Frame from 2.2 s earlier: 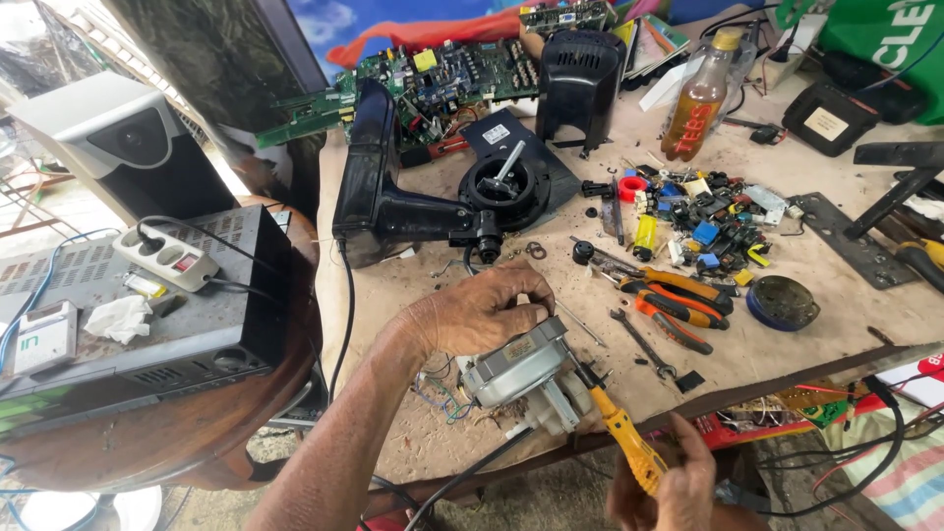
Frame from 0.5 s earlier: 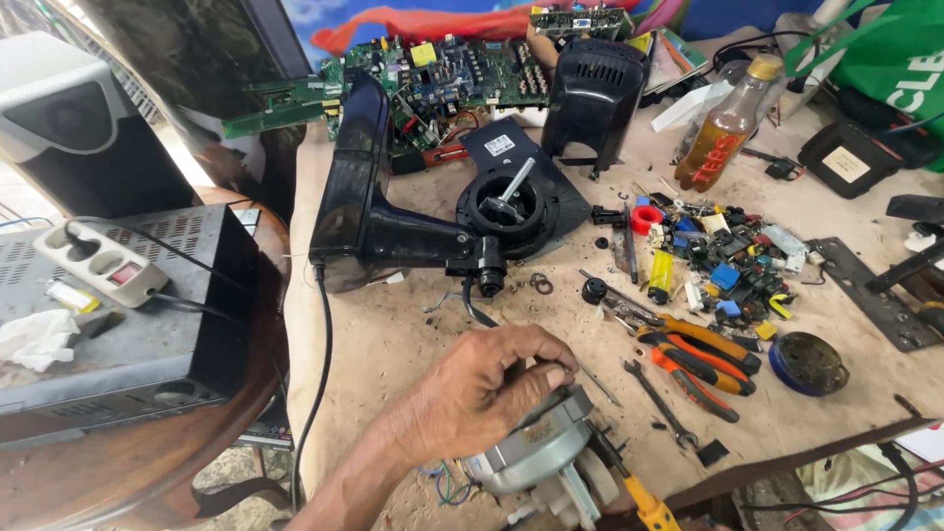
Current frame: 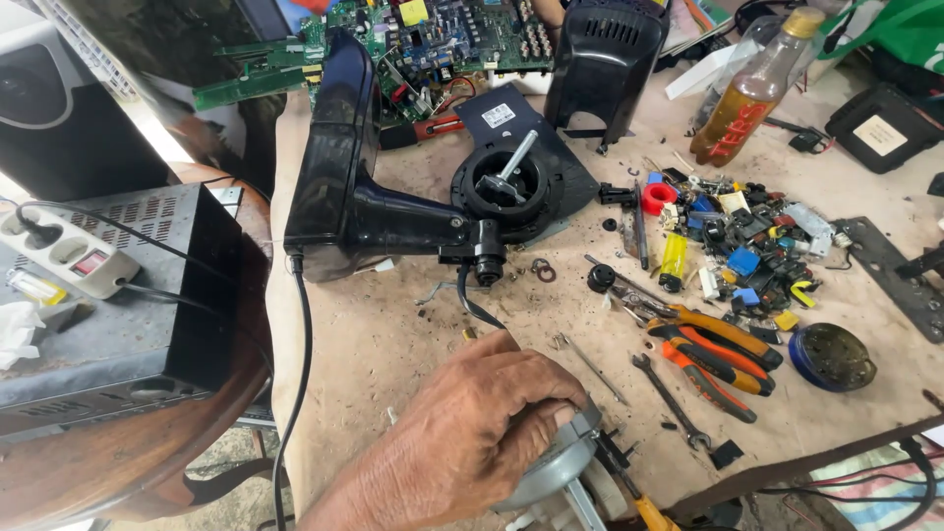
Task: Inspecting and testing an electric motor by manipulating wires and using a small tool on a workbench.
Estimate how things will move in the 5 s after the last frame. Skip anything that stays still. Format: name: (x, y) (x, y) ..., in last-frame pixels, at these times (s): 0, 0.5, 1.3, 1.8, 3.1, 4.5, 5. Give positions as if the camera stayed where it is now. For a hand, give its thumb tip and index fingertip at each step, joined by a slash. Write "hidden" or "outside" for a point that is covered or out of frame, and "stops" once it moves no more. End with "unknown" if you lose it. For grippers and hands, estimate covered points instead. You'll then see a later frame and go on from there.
silver electric fan motor with white gearbox: (558, 466) (583, 463) (559, 466) (549, 465) (522, 430) stops
yellow-handled screwdriver: hidden (679, 506) (618, 374) stops
small silver bolt: hidden hidden hidden (601, 428) (683, 450) outside outside
left hand: (555, 419)/(573, 417) (590, 433)/(597, 428) (580, 433)/(589, 429) (577, 407)/(585, 412) (672, 487)/(693, 484) outside outside

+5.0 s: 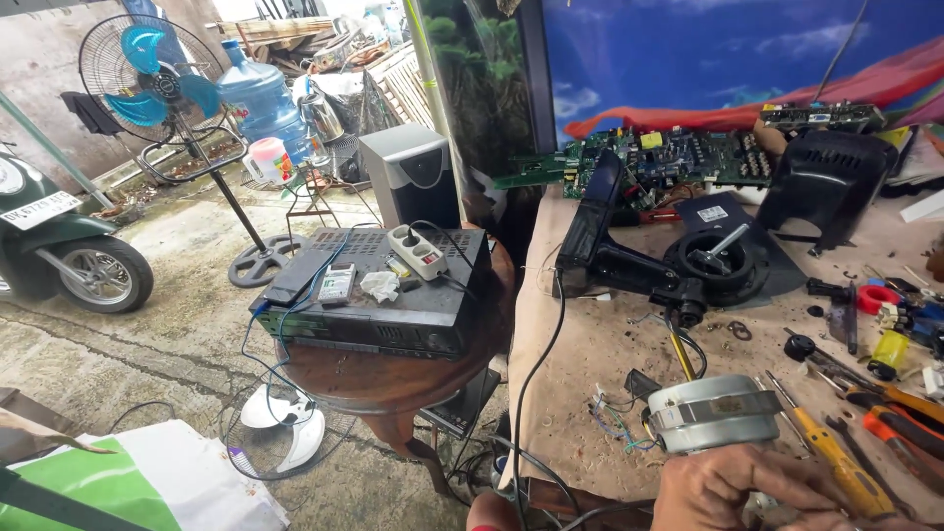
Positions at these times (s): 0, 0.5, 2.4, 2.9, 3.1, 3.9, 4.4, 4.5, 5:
silver electric fan motor with white gearbox: (712, 417) (712, 417) (712, 417) (712, 417) (757, 417) (766, 416) (772, 413) (766, 418) (764, 419)
yellow-handled screwdriver: (823, 445) (823, 445) (827, 428) outside outside outside (810, 525) (809, 523) outside
left hand: (830, 530)/(807, 522) outside unknown

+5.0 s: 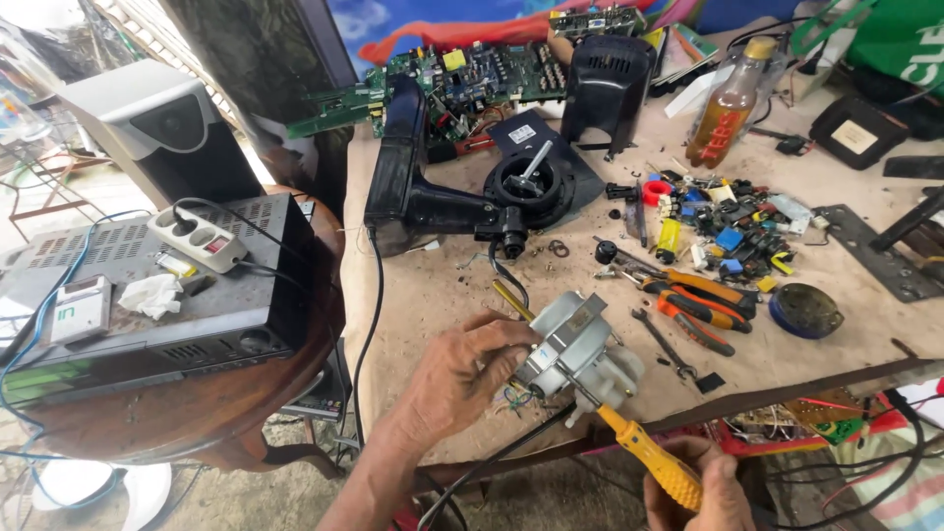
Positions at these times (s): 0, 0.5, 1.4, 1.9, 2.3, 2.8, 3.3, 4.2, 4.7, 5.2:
right hand: (728, 458)/(666, 451) (693, 489)/(684, 451) (700, 479)/(680, 441) (702, 479)/(686, 434) (682, 491)/(702, 441) (677, 496)/(710, 442) (712, 488)/(718, 442) (725, 487)/(719, 433) (710, 487)/(722, 434) (722, 478)/(713, 426)

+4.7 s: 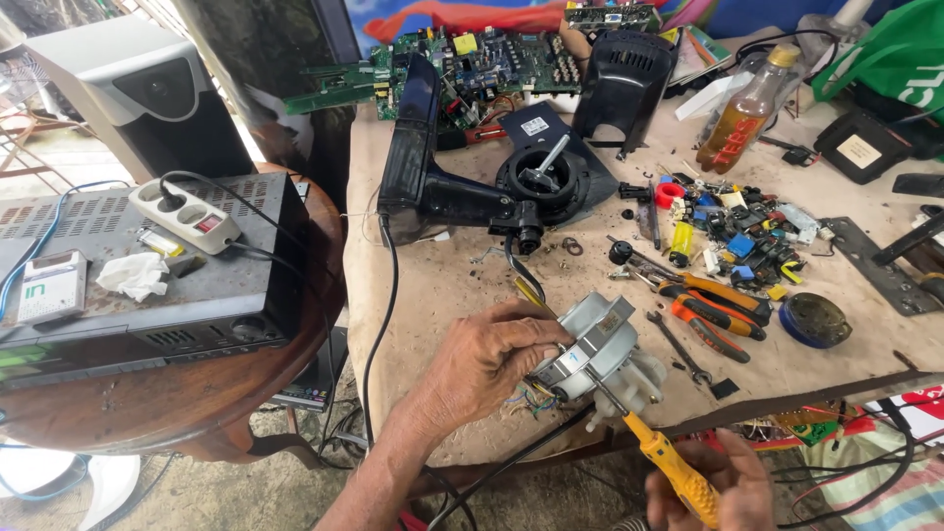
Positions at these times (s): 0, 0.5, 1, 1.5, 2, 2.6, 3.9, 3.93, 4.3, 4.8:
yellow-handled screwdriver: (659, 450) (654, 452) (665, 447) (657, 449) (733, 438) (661, 336) stops
small silver bolt: hidden hidden hidden (589, 370) (589, 370) (589, 370) (607, 418) (608, 419) (624, 439) (635, 446)
left hand: (552, 352)/(570, 341) (551, 352)/(567, 341) (547, 345)/(553, 329) (566, 369)/(569, 343) (568, 369)/(570, 346) (571, 369)/(566, 353) (597, 440)/(590, 424) (600, 446)/(597, 428) (634, 480)/(632, 457) (616, 451)/(619, 438)
right hand: (720, 488)/(732, 435) (734, 480)/(723, 427) (699, 498)/(714, 446) (704, 493)/(705, 449) (759, 477)/(760, 450) (646, 398)/(655, 369) (616, 446)/(634, 426) (617, 447)/(635, 428) (642, 442)/(622, 417) (640, 464)/(645, 451)

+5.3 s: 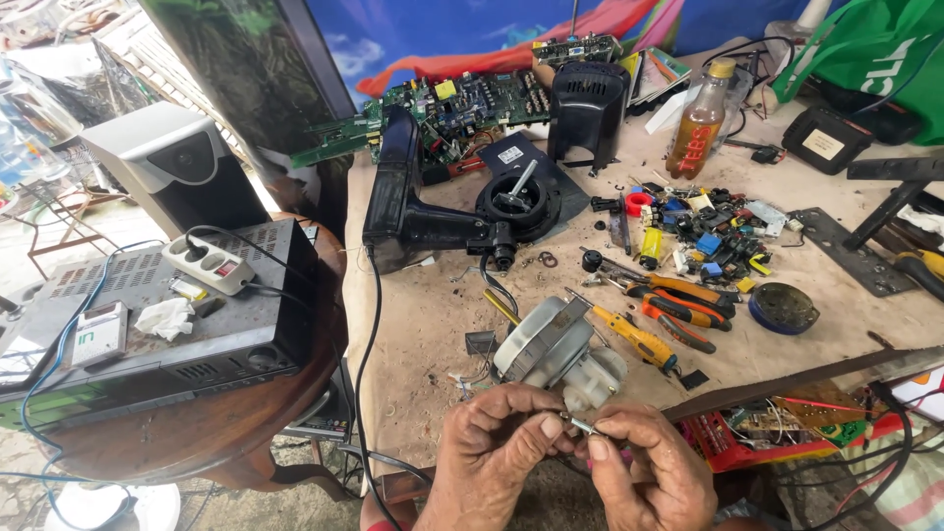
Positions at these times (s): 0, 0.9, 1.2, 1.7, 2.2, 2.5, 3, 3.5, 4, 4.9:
silver electric fan motor with white gearbox: (549, 347) (549, 347) (549, 347) (549, 347) (549, 347) (549, 347) (549, 347) (549, 347) (572, 371) (480, 359)
small silver bolt: (581, 425) (580, 433) (581, 442) (572, 440) (574, 460) (563, 468) (536, 440) hidden hidden (518, 289)
left hand: (552, 423)/(560, 414) (561, 446)/(549, 419) (566, 456)/(561, 440) (557, 445)/(554, 436) (549, 471)/(546, 452) (540, 479)/(537, 461) (516, 451)/(514, 437) (522, 273)/(538, 277) (619, 353)/(554, 335) (470, 358)/(443, 306)
right hand: (598, 446)/(602, 434) (597, 454)/(603, 440) (596, 461)/(602, 446) (584, 459)/(595, 442) (596, 469)/(580, 442) (583, 472)/(565, 475) (591, 478)/(562, 466) (629, 515)/(622, 492) (653, 381)/(668, 348) (647, 358)/(651, 328)

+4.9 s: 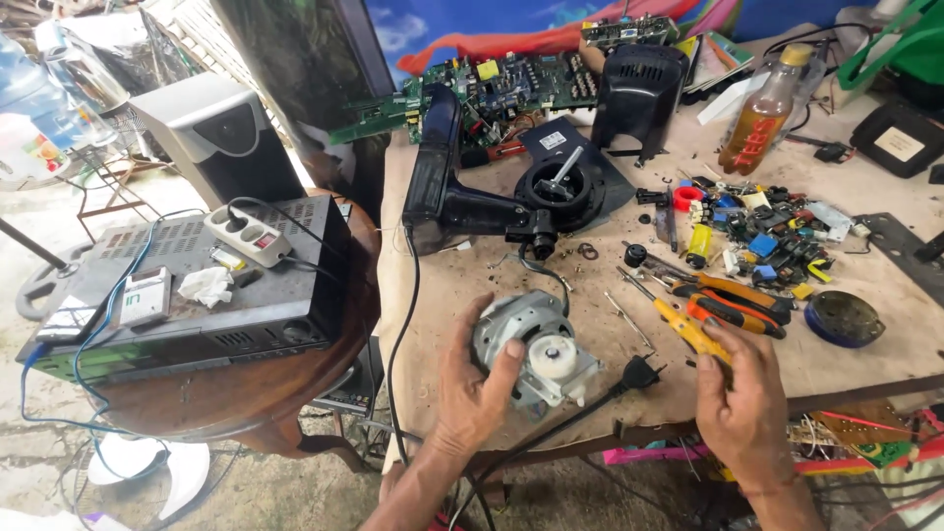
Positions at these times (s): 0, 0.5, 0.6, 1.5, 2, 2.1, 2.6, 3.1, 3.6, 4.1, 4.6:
silver electric fan motor with white gearbox: (531, 351) (536, 373) (527, 370) (552, 387) (528, 367) (519, 358) (561, 371) (495, 391) (497, 397) (538, 413) (532, 406)
yellow-handled screwdriver: (684, 326) (641, 413) (640, 419) (633, 483) (650, 451) (644, 446) (633, 428) (634, 464) (633, 465) (615, 484) (606, 482)
left hand: (517, 349)/(489, 293) (546, 360)/(520, 306) (542, 353)/(508, 304) (564, 431)/(538, 346) (528, 383)/(502, 328) (524, 369)/(489, 325) (590, 392)/(544, 346) (482, 373)/(488, 328) (507, 378)/(492, 330) (552, 431)/(542, 358) (546, 426)/(529, 359)
right hand: (702, 361)/(708, 329) (671, 448)/(652, 416) (670, 456)/(652, 420) (659, 530)/(642, 470) (673, 499)/(654, 446) (669, 492)/(652, 442) (658, 478)/(639, 432) (660, 512)/(641, 457) (660, 513)/(637, 458) (640, 521)/(616, 471) (632, 518)/(612, 469)

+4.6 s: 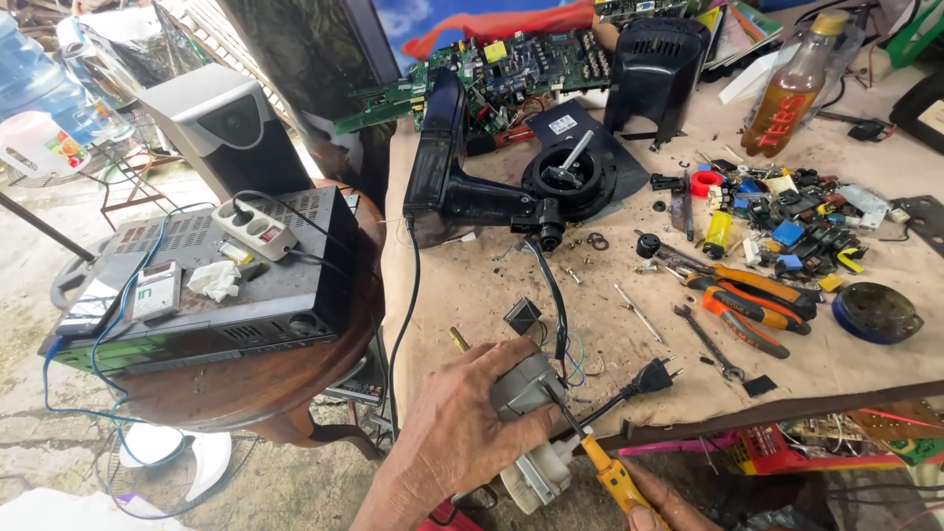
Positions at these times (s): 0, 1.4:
yellow-handled screwdriver: (612, 475) (621, 450)
right hand: (640, 510)/(619, 460) (634, 484)/(614, 433)

